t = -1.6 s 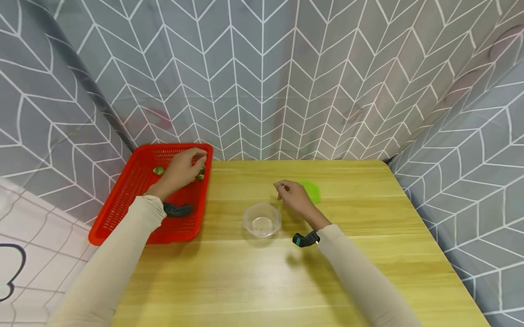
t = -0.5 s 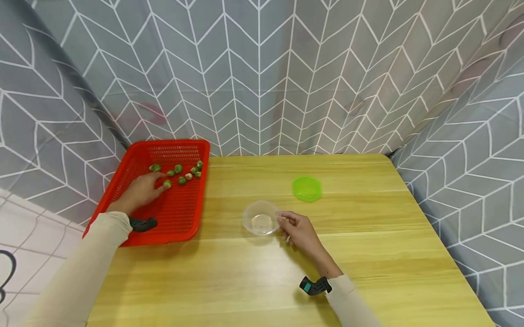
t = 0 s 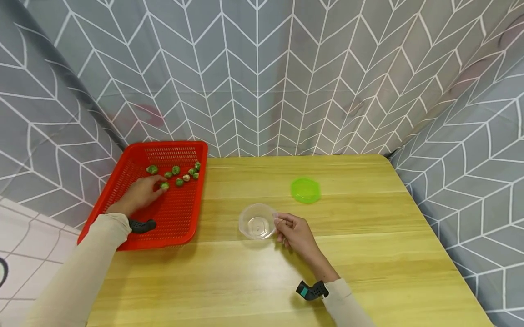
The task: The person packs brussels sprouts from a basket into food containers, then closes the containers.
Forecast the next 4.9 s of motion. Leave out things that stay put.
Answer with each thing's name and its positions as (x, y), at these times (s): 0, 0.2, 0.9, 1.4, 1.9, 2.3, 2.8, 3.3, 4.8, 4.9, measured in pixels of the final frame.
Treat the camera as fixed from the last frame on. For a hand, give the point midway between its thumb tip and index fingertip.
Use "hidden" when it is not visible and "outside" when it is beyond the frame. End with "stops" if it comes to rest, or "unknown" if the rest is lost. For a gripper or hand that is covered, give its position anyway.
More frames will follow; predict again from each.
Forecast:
light green brussels sprout: (165, 186) (165, 186) (166, 180) (180, 184) (199, 191) (212, 196) (230, 205) (247, 211) (267, 225) (266, 225)
left hand: (161, 187) (162, 187) (163, 180) (177, 186) (196, 193) (210, 200) (228, 208) (246, 215) (267, 230) (266, 231)

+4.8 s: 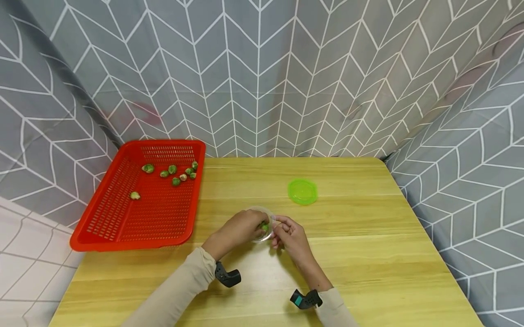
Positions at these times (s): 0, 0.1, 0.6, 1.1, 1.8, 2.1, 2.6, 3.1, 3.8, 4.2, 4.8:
left hand: (264, 232) (264, 232) (263, 232) (261, 228) (250, 217) (234, 204) (193, 192) (160, 191) (137, 193) (136, 192) (131, 200)

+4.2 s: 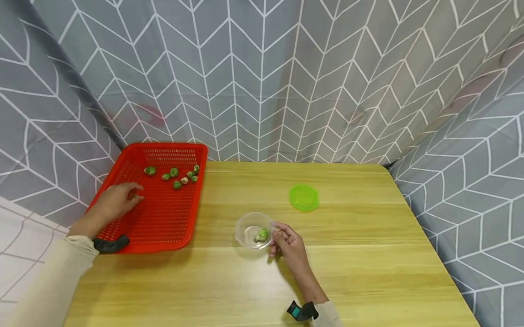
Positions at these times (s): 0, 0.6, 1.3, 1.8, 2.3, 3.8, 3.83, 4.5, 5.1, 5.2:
small pale brussels sprout: hidden hidden (138, 199) (138, 199) (143, 198) (167, 197) (169, 197) (195, 203) (225, 212) (231, 214)
left hand: (137, 194) (133, 202) (130, 202) (135, 203) (141, 200) (167, 197) (168, 197) (194, 204) (224, 213) (230, 215)

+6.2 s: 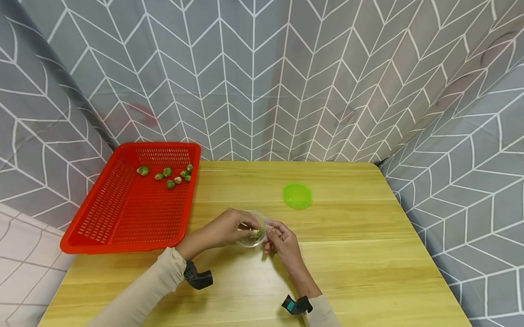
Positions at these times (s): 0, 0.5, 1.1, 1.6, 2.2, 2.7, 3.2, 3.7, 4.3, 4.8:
left hand: (256, 235) (259, 240) (258, 242) (257, 244) (256, 244) (256, 244) (256, 243) (254, 242) (251, 235) (245, 226)

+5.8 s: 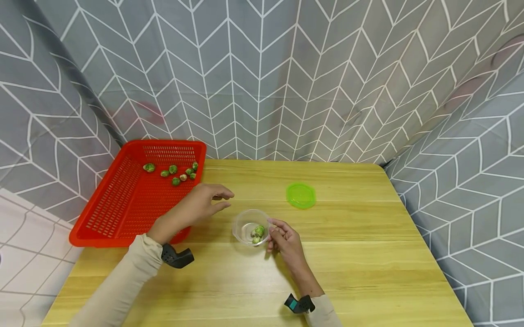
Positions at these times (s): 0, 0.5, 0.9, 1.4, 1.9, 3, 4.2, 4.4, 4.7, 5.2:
left hand: (230, 203) (215, 195) (204, 188) (189, 182) (180, 178) (175, 176) (173, 180) stops

